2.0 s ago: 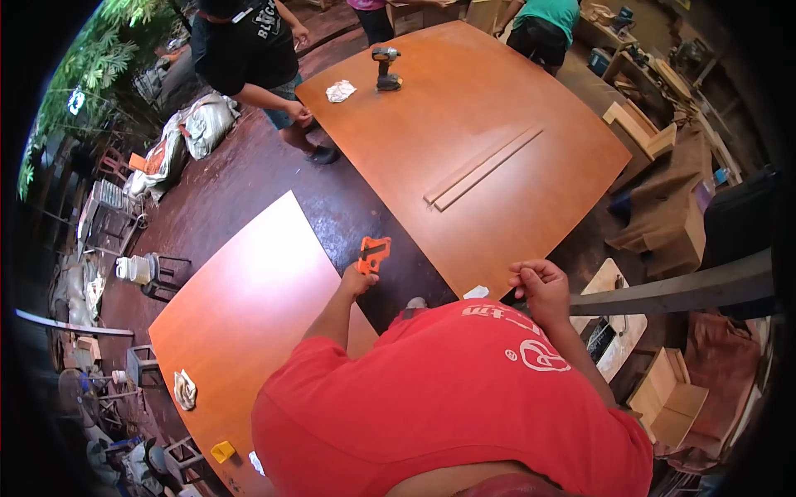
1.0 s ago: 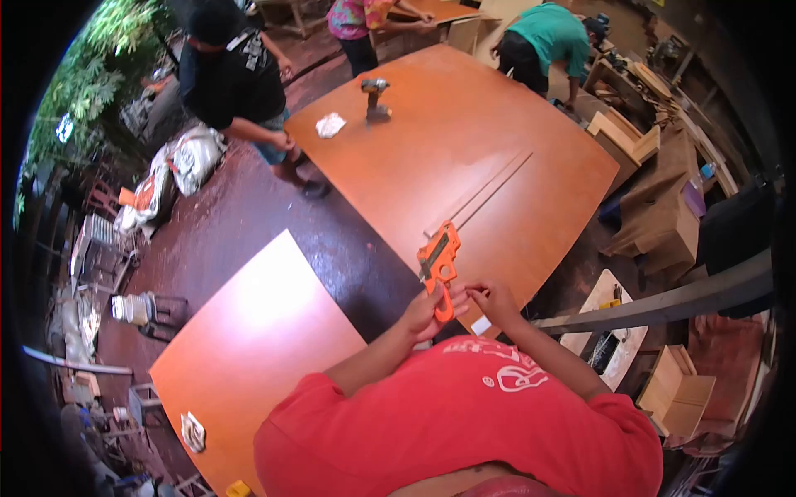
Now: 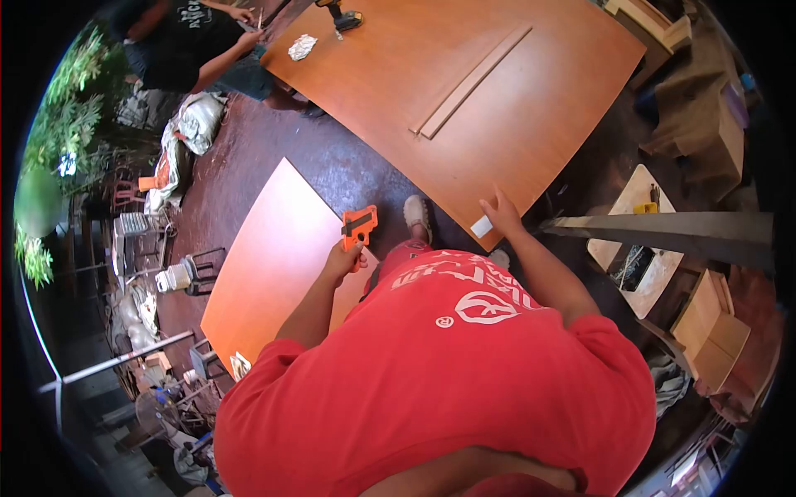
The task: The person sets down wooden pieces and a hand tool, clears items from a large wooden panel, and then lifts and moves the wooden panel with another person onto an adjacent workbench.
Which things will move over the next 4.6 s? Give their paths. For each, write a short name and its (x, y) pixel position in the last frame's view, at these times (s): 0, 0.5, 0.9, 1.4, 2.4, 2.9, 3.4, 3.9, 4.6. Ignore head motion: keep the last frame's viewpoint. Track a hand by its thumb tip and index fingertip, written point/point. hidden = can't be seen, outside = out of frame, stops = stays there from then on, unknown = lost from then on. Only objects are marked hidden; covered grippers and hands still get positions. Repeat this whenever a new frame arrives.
orange hand tool: (358, 229) (312, 180) (310, 185) (326, 160) (498, 192) (529, 217) (497, 226) (493, 232) (476, 193)
pair of long wooden strips: (471, 80) (471, 80) (486, 66) (485, 88) (591, 336) (644, 368) (663, 286) (655, 279) (652, 277)
left hand: (361, 240)/(362, 243) (315, 186)/(315, 193) (311, 192)/(312, 198) (327, 167)/(329, 171) (495, 207)/(493, 206) (524, 229)/(520, 230) (496, 240)/(490, 242) (491, 245)/(484, 248) (473, 203)/(472, 202)
right hand: (482, 199)/(495, 182) (378, 151)/(384, 145) (418, 109)/(450, 97) (448, 137)/(479, 126) (602, 434)/(611, 390) (624, 434)/(637, 412) (638, 312)/(654, 310) (628, 307)/(645, 310) (566, 308)/(568, 321)

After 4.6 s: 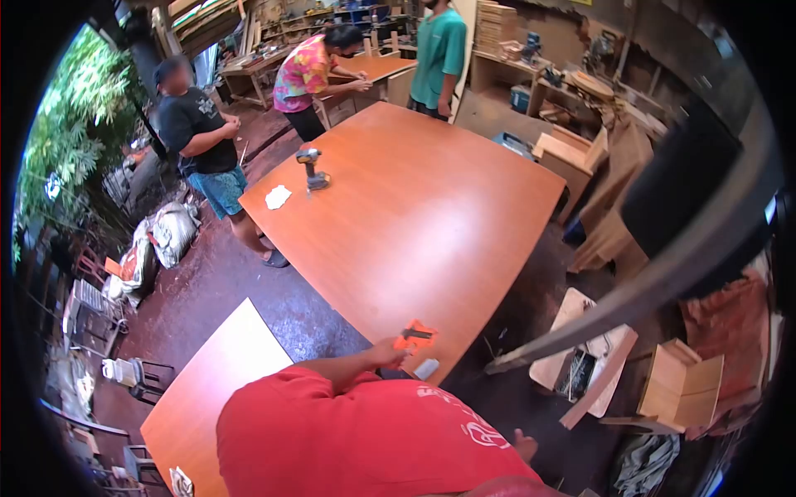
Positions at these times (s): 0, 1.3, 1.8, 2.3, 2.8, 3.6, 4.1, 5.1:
orange hand tool: (414, 338) (385, 283) (420, 318) (432, 281) (420, 295) (404, 294) (422, 303) (348, 269)
cordless impact driver: (312, 169) (318, 161) (291, 186) (216, 343) (240, 437) (250, 453) hidden hidden
left hand: (412, 347)/(411, 346) (306, 155)/(304, 142) (278, 178)/(275, 167) (203, 334)/(192, 334) (228, 423)/(221, 425) (238, 438)/(226, 447) (231, 349)/(215, 348) (280, 188)/(272, 177)
right hand: (515, 429)/(520, 440) (383, 283)/(377, 288) (411, 317)/(409, 322) (425, 285)/(426, 289) (425, 304)/(428, 295) (404, 307)/(411, 289) (420, 317)/(434, 300) (340, 278)/(360, 266)

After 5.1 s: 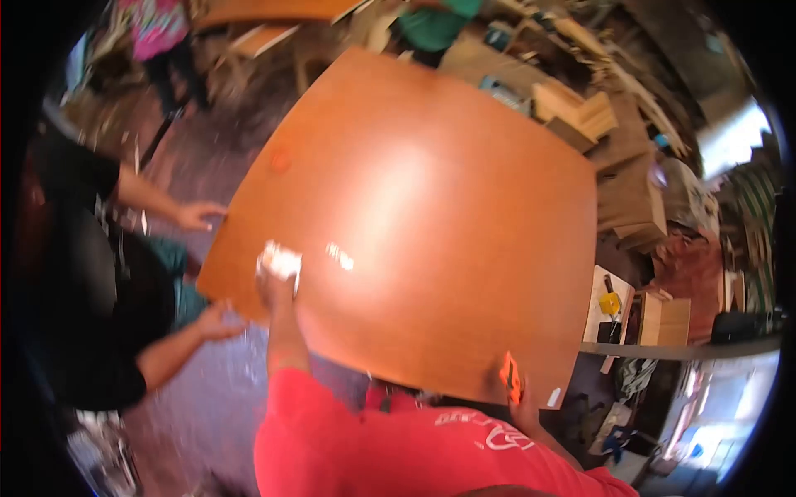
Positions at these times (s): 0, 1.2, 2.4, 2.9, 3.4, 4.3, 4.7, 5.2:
orange hand tool: (511, 378) (537, 378) (566, 387) (563, 387) (535, 360) (608, 16) outside outside
crumpled white rag: (280, 263) (399, 483) hidden hidden hidden hidden hidden hidden
left hand: (293, 268)/(266, 252) (411, 494)/(381, 493) (435, 459)/(428, 463) (422, 411)/(414, 412) (410, 376)/(402, 363) (420, 374)/(407, 364) (422, 374)/(408, 366) (429, 379)/(418, 367)
right hand: (512, 393)/(528, 372) (538, 388)/(545, 369) (563, 401)/(572, 384) (556, 403)/(573, 385) (523, 378)/(544, 356) (622, 44)/outside unknown

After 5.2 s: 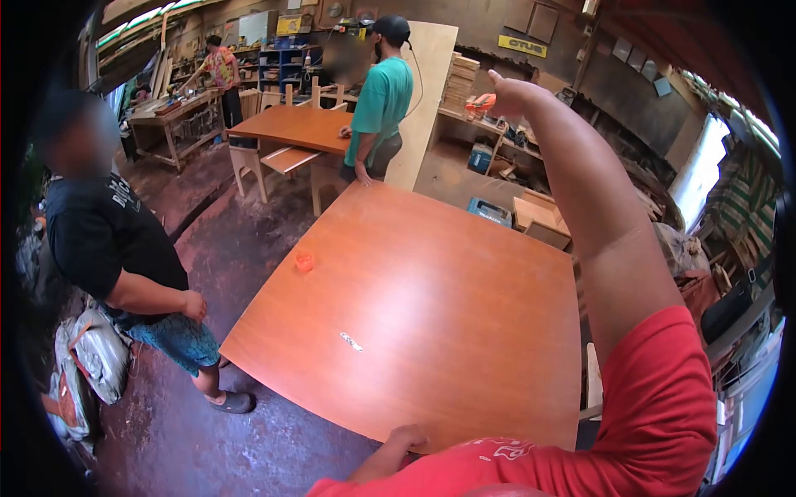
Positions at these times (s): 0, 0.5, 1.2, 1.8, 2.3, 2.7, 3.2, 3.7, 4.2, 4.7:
orange hand tool: (480, 104) (505, 111) (517, 116) (537, 126) (516, 126) (510, 128) (516, 132) (515, 249) (536, 437) (516, 431)
left hand: (429, 438)/(419, 432) (427, 443)/(415, 437) (426, 445)/(412, 438) (425, 446)/(412, 439) (425, 445)/(412, 439) (425, 445)/(412, 440) (426, 444)/(413, 438) (427, 441)/(413, 437) (422, 444)/(412, 444) (421, 447)/(410, 446)
right hand: (494, 112)/(492, 67) (518, 116)/(520, 72) (531, 122)/(533, 79) (549, 134)/(550, 88) (531, 131)/(536, 81) (525, 131)/(530, 83) (528, 132)/(533, 86) (533, 241)/(515, 248) (537, 442)/(541, 427) (514, 439)/(530, 420)

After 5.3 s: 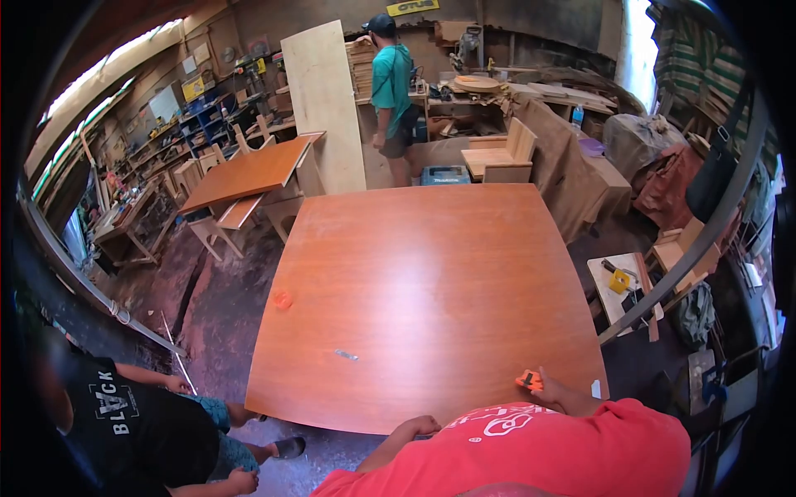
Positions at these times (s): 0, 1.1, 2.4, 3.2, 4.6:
orange hand tool: (531, 381) (538, 379) (540, 378) (537, 380) (469, 268)
right hand: (532, 390)/(542, 364) (541, 393)/(553, 364) (541, 391)/(555, 362) (540, 391)/(553, 362) (477, 276)/(477, 250)

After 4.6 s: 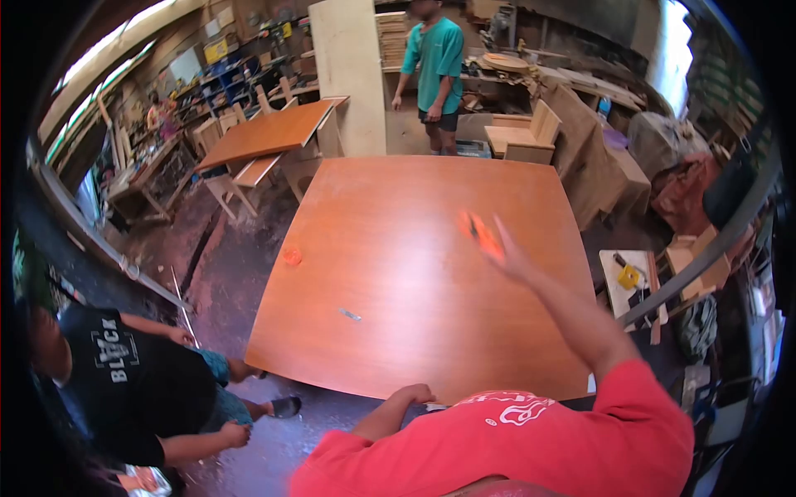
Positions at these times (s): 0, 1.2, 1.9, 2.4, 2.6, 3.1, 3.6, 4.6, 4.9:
orange hand tool: (480, 235) (629, 365) (627, 310) stops
left hand: (436, 399)/(425, 398) (453, 395)/(440, 395) (482, 390)/(473, 391) (473, 388)/(467, 397) (471, 392)/(465, 395) (449, 421)/(443, 421) (423, 398)/(417, 404) (456, 402)/(452, 410) (432, 400)/(428, 409)
right hand: (488, 243)/(490, 217) (618, 375)/(628, 370) (627, 322)/(629, 320) (614, 354)/(608, 362) (597, 366)/(588, 373) (592, 368)/(591, 371) (583, 373)/(590, 367) (583, 370)/(582, 375) (588, 364)/(587, 374)

